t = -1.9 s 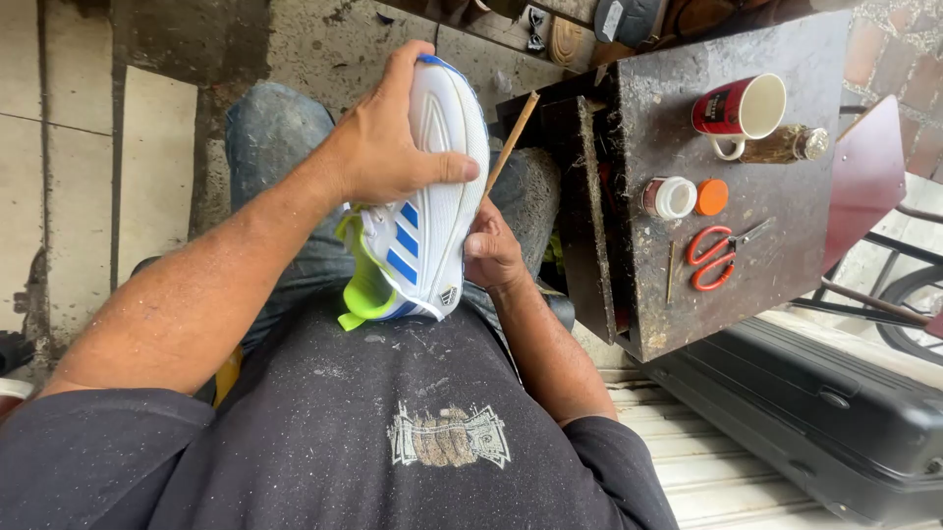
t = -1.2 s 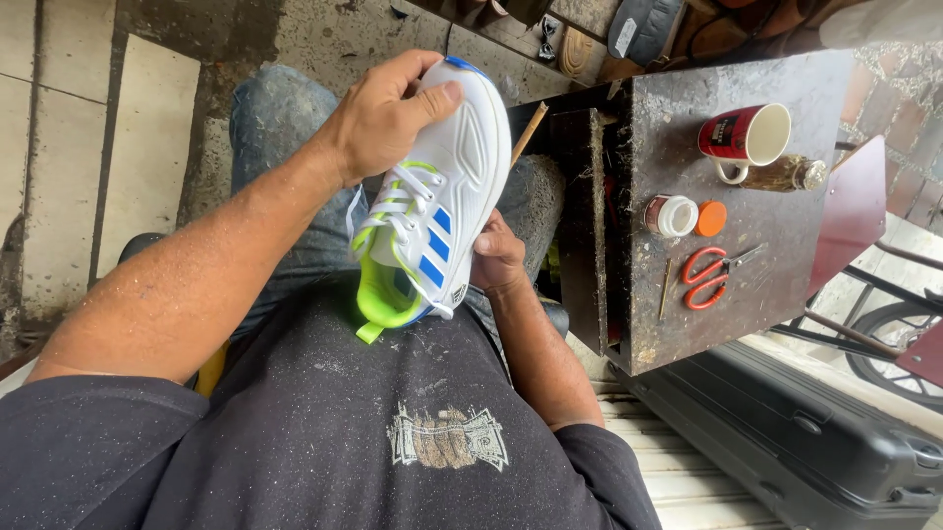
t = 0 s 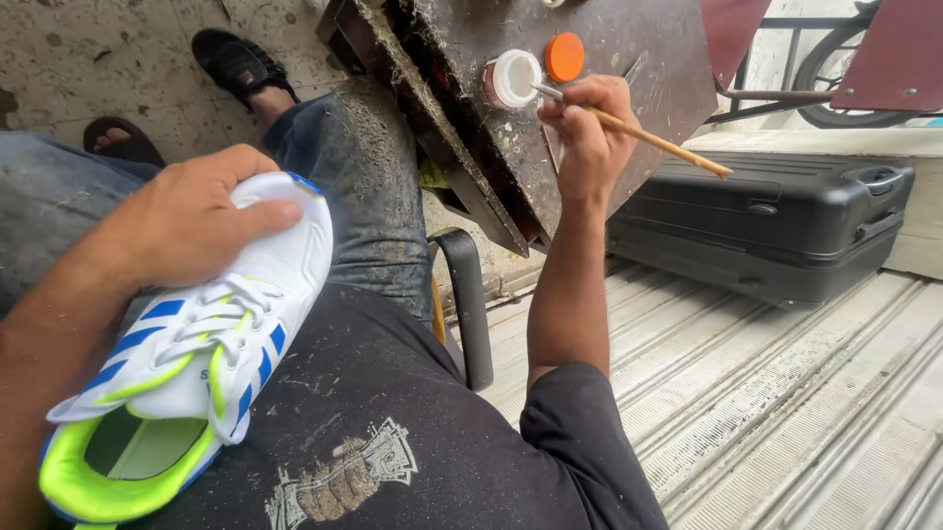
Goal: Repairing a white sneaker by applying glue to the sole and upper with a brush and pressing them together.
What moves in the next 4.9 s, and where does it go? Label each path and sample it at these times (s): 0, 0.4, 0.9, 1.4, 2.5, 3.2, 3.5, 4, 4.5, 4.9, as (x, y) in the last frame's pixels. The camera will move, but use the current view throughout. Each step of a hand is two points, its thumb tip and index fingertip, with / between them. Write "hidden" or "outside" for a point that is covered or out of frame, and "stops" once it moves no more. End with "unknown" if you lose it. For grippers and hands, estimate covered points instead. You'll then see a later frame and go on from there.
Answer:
white sneaker with blue stripes: (199, 346) (214, 335) (219, 334) (261, 326) (261, 332) stops
wooden-handled brush: (631, 130) (598, 103) (614, 121) (606, 152) (424, 246) (423, 242) (424, 255) (415, 262) (434, 253) (428, 242)
left hand: (294, 211)/(283, 198) (295, 206)/(276, 190) (299, 202)/(282, 185) (317, 186)/(305, 186) (311, 200)/(291, 203) (314, 208)/(289, 210) (313, 208)/(290, 212) (312, 204)/(289, 208) (308, 203)/(287, 208) (316, 205)/(288, 207)
right hand: (570, 111)/(562, 105) (553, 92)/(551, 89) (586, 106)/(596, 106) (606, 116)/(597, 118) (354, 212)/(362, 224) (349, 211)/(359, 224) (362, 222)/(360, 233) (366, 221)/(360, 243) (366, 223)/(370, 235) (352, 211)/(364, 220)

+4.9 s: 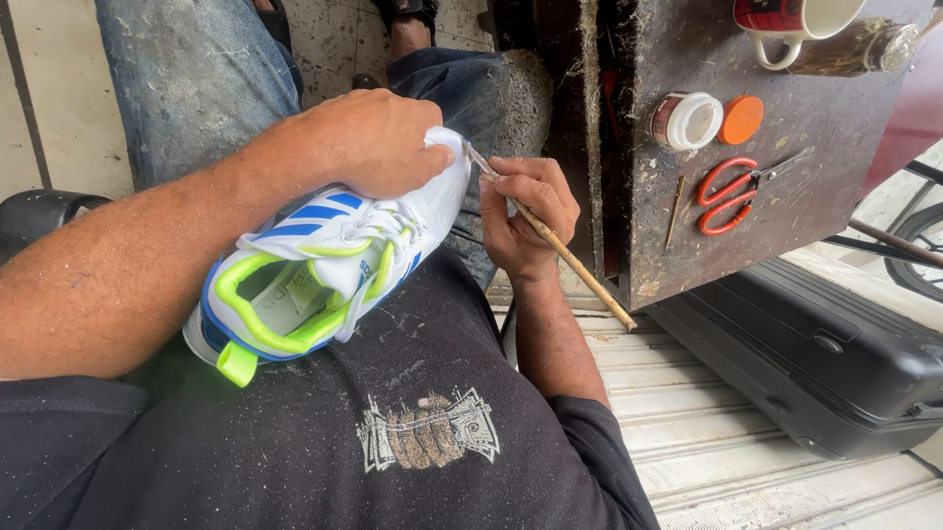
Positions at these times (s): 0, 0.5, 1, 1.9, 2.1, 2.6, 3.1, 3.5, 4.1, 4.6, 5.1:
white sneaker with blue stripes: (339, 253) (339, 253) (341, 255) (344, 285) (349, 286) (346, 286) (343, 280) (340, 269) (338, 258) stops
wooden-handled brush: (548, 236) (553, 234) (601, 190) (557, 120) (546, 114) (523, 118) (559, 128) (543, 110) (573, 262) (551, 267) (566, 265)
left hand: (449, 151)/(415, 141) (442, 152)/(416, 143) (457, 149)/(427, 139) (479, 204)/(456, 156) (481, 210)/(460, 163) (480, 209)/(457, 160) (473, 197)/(459, 155) (467, 198)/(461, 158) (441, 166)/(425, 124) stops
right hand: (488, 175)/(499, 188) (492, 183)/(499, 199) (534, 189)/(549, 194) (510, 182)/(478, 190) (515, 185)/(489, 195) (501, 186)/(492, 197) (508, 183)/(486, 189) (510, 163)/(481, 175) (502, 202)/(507, 219) (494, 197)/(496, 210) (491, 196)/(505, 213)

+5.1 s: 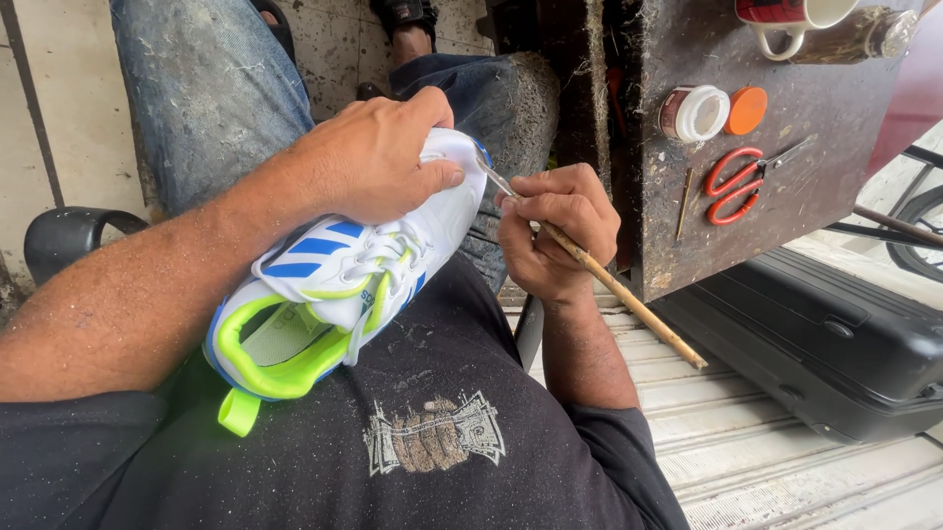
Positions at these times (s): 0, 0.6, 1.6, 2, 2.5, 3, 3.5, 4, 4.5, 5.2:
white sneaker with blue stripes: (358, 265) (360, 263) (383, 128) (356, 49) (453, 77) (494, 111) (489, 131) (472, 154) (478, 150) (480, 148)
wooden-handled brush: (585, 259) (594, 246) (492, 108) (474, 191) (733, 228) (767, 273) (789, 167) (804, 170) (772, 220) (596, 213)
left hand: (456, 171)/(438, 130) (460, 174)/(440, 132) (407, 132)/(329, 15) (369, 22)/outside (471, 58)/outside (519, 110)/(467, 6) (527, 130)/(469, 33) (502, 153)/(445, 64) (503, 146)/(452, 61) (503, 145)/(453, 67)
right hand: (508, 195)/(522, 211) (518, 194)/(525, 205) (436, 167)/(431, 141) (452, 211)/(452, 216) (709, 221)/(642, 205) (712, 235)/(706, 227) (737, 135)/(741, 133) (757, 135)/(767, 139) (769, 178)/(771, 186) (544, 169)/(547, 183)

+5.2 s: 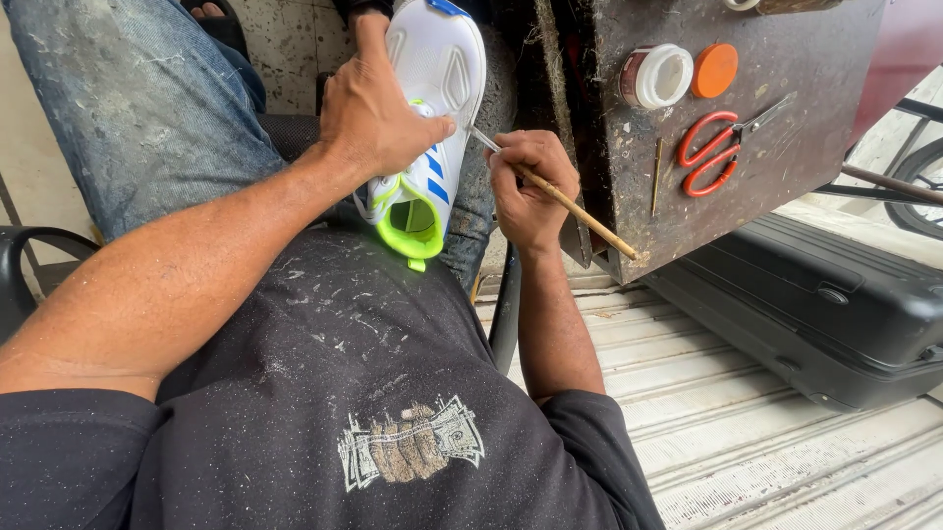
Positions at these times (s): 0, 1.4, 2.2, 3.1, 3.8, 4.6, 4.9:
white sneaker with blue stripes: (427, 130) (429, 128) (444, 128) (448, 133) stops
wooden-handled brush: (553, 191) (541, 194) (577, 210) (559, 186) (582, 181) (546, 196) (551, 194)
left hand: (452, 125)/(387, 42) (455, 124)/(392, 47) (496, 104)/(424, 21) (489, 105)/(437, 20) (492, 110)/(435, 27) (493, 109)/(439, 23) (492, 110)/(440, 34)
right hand: (494, 147)/(497, 163) (497, 149)/(496, 160) (530, 155)/(533, 169) (518, 134)/(521, 145) (534, 139)/(532, 152) (518, 151)/(507, 157) (510, 151)/(508, 162)

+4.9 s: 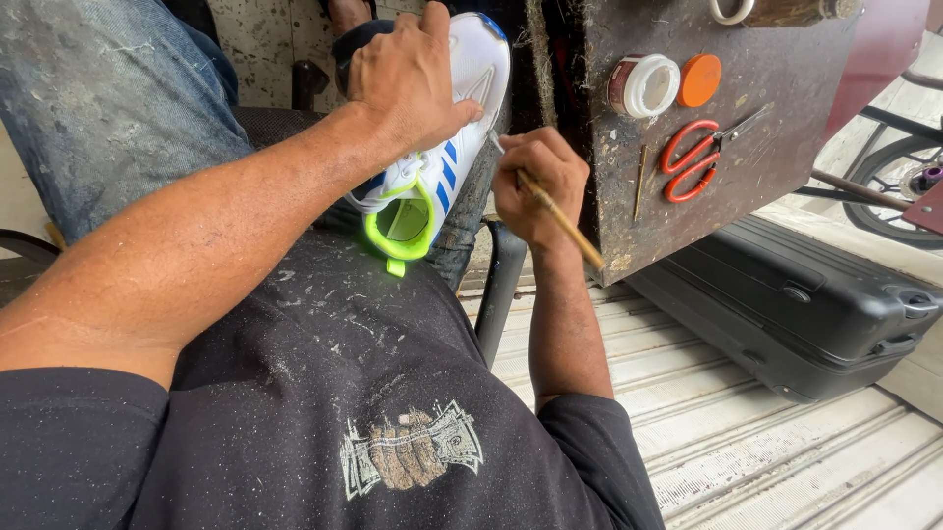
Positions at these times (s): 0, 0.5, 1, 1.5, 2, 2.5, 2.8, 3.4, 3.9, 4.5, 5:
white sneaker with blue stripes: (442, 135) (442, 133) (436, 134) (428, 179) (411, 177) (414, 169) (406, 159) (438, 72) (437, 37) (434, 14) (442, 12)
wooden-handled brush: (545, 202) (534, 200) (566, 190) (590, 129) (576, 137) (558, 140) (528, 144) (540, 127) (672, 214) (727, 139) (742, 158)
left hand: (484, 112)/(433, 32) (484, 108)/(433, 30) (473, 106)/(427, 35) (489, 142)/(435, 39) (477, 168)/outside (463, 181)/outside (417, 203)/(346, 13) (462, 157)/(448, 55) (437, 91)/(391, 15) (443, 99)/(389, 9) (448, 111)/(393, 30)
right hand: (504, 157)/(502, 168) (510, 148)/(501, 157) (530, 187)/(527, 194) (530, 136)/(487, 141) (510, 144)/(472, 147) (489, 151)/(460, 121) (467, 164)/(466, 116) (480, 171)/(469, 145) (649, 188)/(604, 184) (691, 109)/(687, 108) (717, 132)/(730, 131)

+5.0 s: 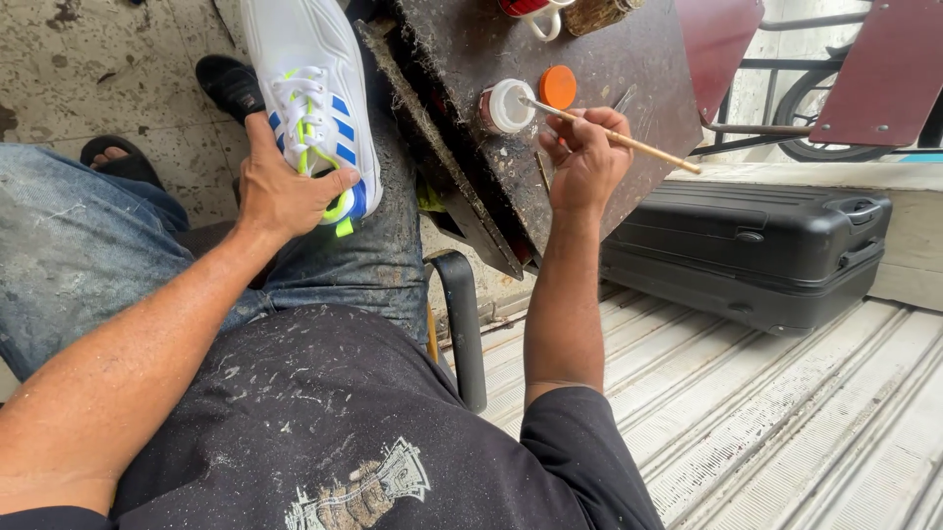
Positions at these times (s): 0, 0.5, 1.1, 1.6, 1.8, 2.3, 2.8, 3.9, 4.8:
wooden-handled brush: (609, 134) (587, 162) (466, 186) (434, 188) (430, 192) (439, 190) (441, 173) (458, 167) (440, 186)
left hand: (350, 175)/(283, 126) (347, 149)/(284, 119) (343, 156)/(291, 123) stops
right hand: (580, 120)/(591, 116) (577, 135)/(581, 139) (407, 167)/(414, 166) (391, 154)/(391, 159) (387, 156)/(389, 161) (391, 157)/(393, 164) (385, 147)/(393, 154) (402, 151)/(404, 161) (389, 164)/(395, 177)

